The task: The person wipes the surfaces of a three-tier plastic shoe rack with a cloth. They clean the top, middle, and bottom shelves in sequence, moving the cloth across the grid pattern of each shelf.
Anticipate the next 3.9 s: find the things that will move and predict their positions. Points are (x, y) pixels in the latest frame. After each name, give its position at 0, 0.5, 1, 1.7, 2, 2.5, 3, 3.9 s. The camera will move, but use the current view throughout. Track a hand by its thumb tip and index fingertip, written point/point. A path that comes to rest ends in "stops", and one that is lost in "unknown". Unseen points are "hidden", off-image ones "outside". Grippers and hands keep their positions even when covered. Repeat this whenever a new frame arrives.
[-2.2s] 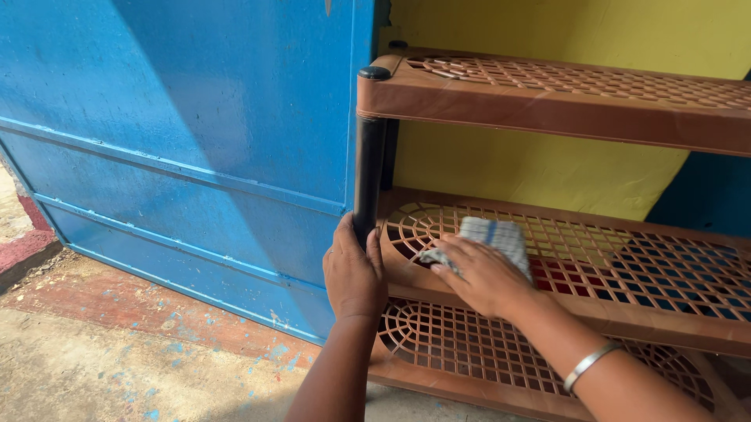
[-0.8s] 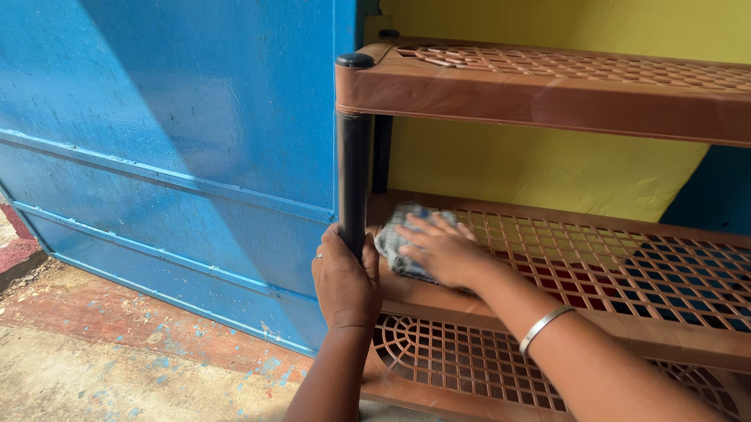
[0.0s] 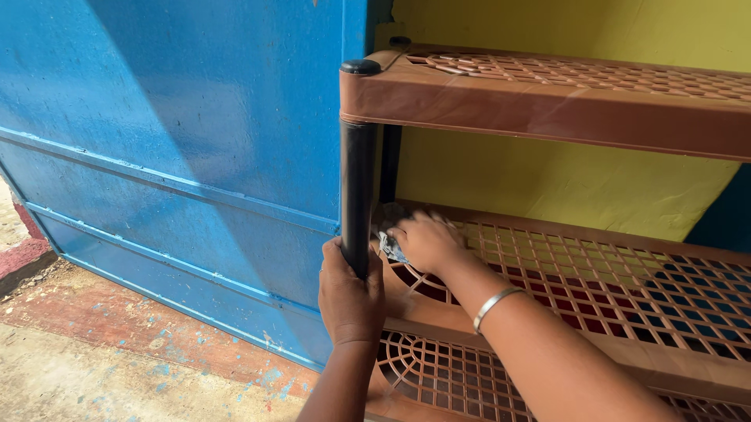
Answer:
grey checked cloth with blue stripes: (394, 238) (462, 228) (473, 258) (722, 308) (534, 289) (736, 301) (537, 261) (506, 251)
left hand: (374, 253)/(350, 244) (374, 250)/(350, 242) (369, 259)/(344, 243) (436, 287)/(398, 236) (500, 309)/(482, 250) (486, 284)/(452, 236) (486, 277)/(462, 240) (435, 248)/(423, 233)
right hand: (395, 231)/(403, 233) (471, 226)/(475, 228) (476, 252)/(484, 236) (717, 297)/(731, 283) (539, 290)/(546, 272) (727, 288)/(736, 274) (496, 268)/(488, 242) (493, 226)/(485, 210)

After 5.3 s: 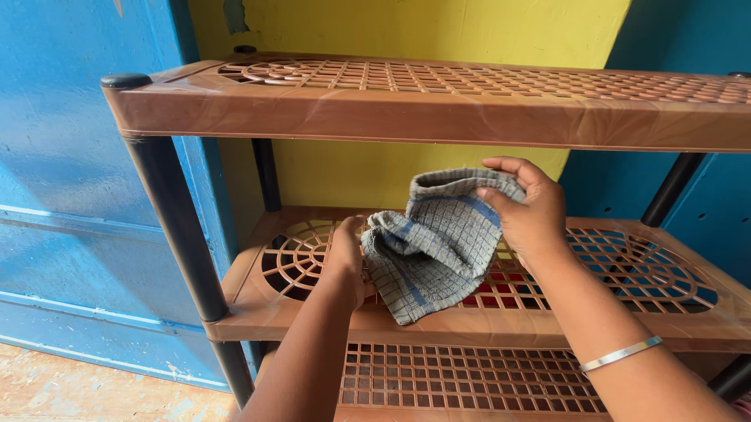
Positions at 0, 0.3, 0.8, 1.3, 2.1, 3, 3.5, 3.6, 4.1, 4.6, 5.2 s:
grey checked cloth with blue stripes: (437, 244) (460, 246) (444, 266) (442, 262) (452, 259) (415, 271) (414, 279) (418, 273) (503, 249) (355, 254) (466, 231)
left hand: (358, 217)/(372, 233) (381, 234)/(382, 235) (361, 251)/(366, 236) (367, 237)/(371, 237) (382, 267)/(353, 228) (410, 289)/(368, 214) (356, 250)/(352, 224) (357, 255)/(353, 222) (284, 265)/(267, 249) (282, 261)/(262, 239) (282, 264)/(266, 239)
right hand: (481, 194)/(487, 166) (531, 210)/(543, 191) (442, 241)/(452, 226) (465, 288)/(430, 288) (518, 255)/(528, 252) (410, 262)/(405, 248) (407, 257)/(402, 247) (383, 300)/(382, 261) (463, 246)/(480, 226) (336, 264)/(329, 243) (432, 230)/(440, 211)

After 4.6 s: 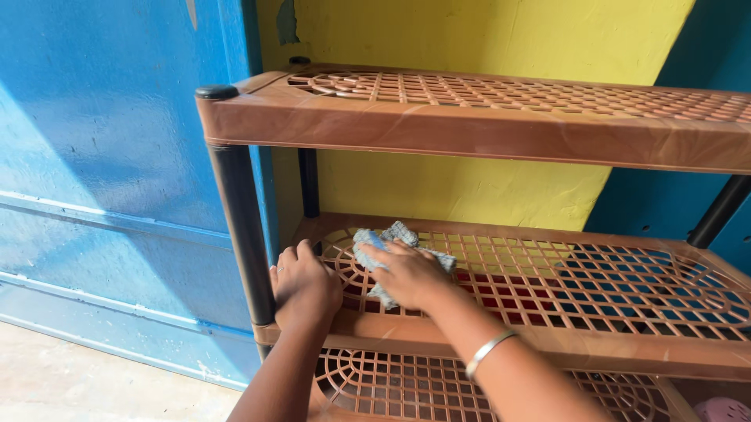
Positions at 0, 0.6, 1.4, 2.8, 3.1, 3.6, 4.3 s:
grey checked cloth with blue stripes: (393, 258) (501, 241) (562, 244) (482, 274) (393, 299) (623, 328) (712, 335)
left hand: (323, 261)/(304, 239) (324, 265)/(308, 239) (335, 265)/(308, 235) (379, 251)/(352, 229) (339, 231)/(334, 226) (382, 253)/(355, 232) (382, 261)/(366, 240)
right hand: (374, 267)/(366, 246) (466, 238)/(474, 219) (549, 250)/(545, 236) (453, 278)/(463, 261) (367, 315)/(364, 295) (603, 330)/(595, 298) (684, 368)/(698, 315)

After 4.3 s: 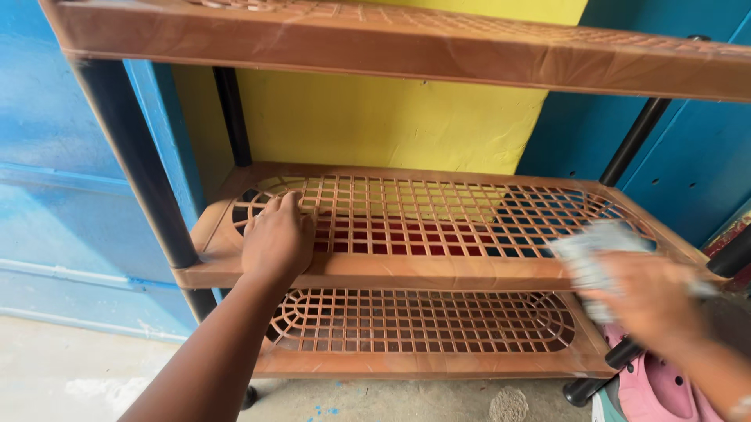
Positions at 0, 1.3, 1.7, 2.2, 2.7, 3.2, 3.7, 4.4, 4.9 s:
grey checked cloth with blue stripes: (610, 264) (520, 254) (606, 228) (480, 220) (515, 204) (607, 207) (575, 234) (501, 252) (585, 230)
left hand: (308, 217)/(293, 197) (437, 197)/(423, 196) (438, 190)/(423, 190) (451, 189)/(435, 184) (453, 197)/(425, 188) (454, 195)/(427, 188) (459, 194)/(428, 185) (459, 189)/(426, 172) (456, 186)/(425, 172)
right hand: (587, 295)/(600, 248) (495, 259)/(494, 240) (577, 225)/(571, 214) (472, 241)/(457, 221) (490, 211)/(477, 194) (576, 201)/(574, 193) (554, 250)/(547, 234) (489, 264)/(487, 271) (556, 214)/(564, 214)

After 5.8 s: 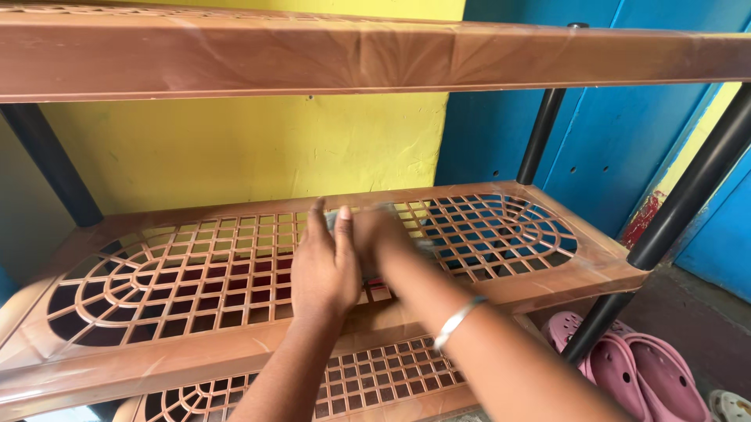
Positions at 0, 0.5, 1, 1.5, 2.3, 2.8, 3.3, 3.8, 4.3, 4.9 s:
grey checked cloth with blue stripes: (375, 232) (529, 208) (409, 201) (445, 226) (400, 284) (516, 266) (538, 263) (395, 282) (486, 258) (194, 321)
left hand: (342, 209)/(316, 199) (345, 204)/(316, 205) (329, 202)/(307, 205) (330, 199)/(303, 204) (333, 202)/(309, 204) (367, 243)/(322, 207) (354, 243)/(319, 210) (238, 243)/(210, 229) (136, 266)/(115, 246) (27, 252)/(48, 254)
right hand: (353, 227)/(360, 231) (508, 195)/(523, 194) (400, 199)/(403, 197) (439, 231)/(413, 217) (399, 297)/(393, 278) (515, 272)/(497, 252) (545, 264)/(526, 244) (395, 296)/(373, 268) (479, 270)/(461, 243) (186, 375)/(177, 300)

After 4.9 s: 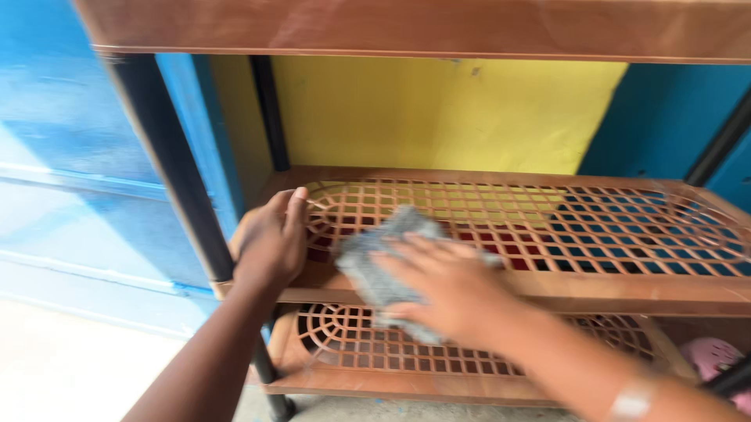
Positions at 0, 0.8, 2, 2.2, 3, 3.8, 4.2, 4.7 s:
grey checked cloth with blue stripes: (401, 267) (367, 238) (386, 203) (333, 190) (466, 207) (517, 233) (431, 254) (472, 257)
left hand: (303, 188)/(298, 192) (304, 181)/(310, 183) (326, 190)/(300, 185) (322, 188)/(293, 178) (342, 202)/(309, 185) (342, 207)/(307, 190) (332, 203)/(304, 189) (404, 216)/(377, 190)
right hand: (396, 309)/(387, 247) (356, 258)/(346, 230) (384, 200)/(399, 178) (305, 219)/(312, 191) (454, 211)/(449, 192) (521, 236)/(523, 230) (431, 263)/(436, 257) (474, 263)/(472, 244)

